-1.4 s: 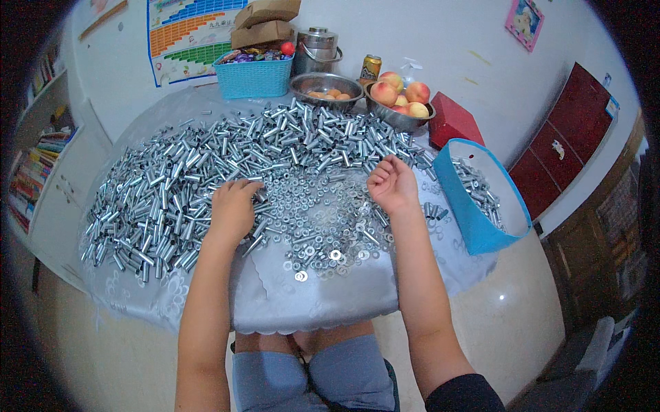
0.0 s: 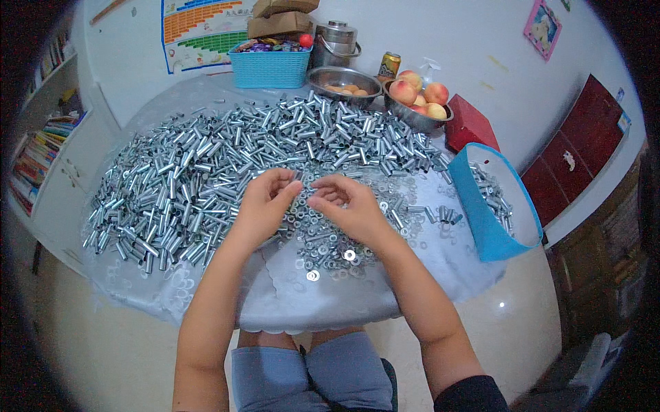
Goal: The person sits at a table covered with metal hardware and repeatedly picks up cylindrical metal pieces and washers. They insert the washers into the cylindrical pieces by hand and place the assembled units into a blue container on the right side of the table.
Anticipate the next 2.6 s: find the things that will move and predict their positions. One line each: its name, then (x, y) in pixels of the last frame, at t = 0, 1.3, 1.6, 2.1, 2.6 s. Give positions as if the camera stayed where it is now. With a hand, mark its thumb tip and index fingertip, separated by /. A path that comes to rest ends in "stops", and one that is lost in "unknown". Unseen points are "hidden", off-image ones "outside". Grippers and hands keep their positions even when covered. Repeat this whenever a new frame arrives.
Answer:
small cylindrical metal piece: (295, 177) (307, 182) (312, 183) stops
left hand: (297, 184)/(292, 179) (309, 185)/(309, 180) (313, 190)/(313, 182) (315, 193)/(312, 184) (315, 197)/(315, 190)
right hand: (312, 203)/(316, 190) (314, 204)/(318, 187) (321, 197)/(334, 174) (334, 191)/(334, 182) (330, 207)/(327, 202)

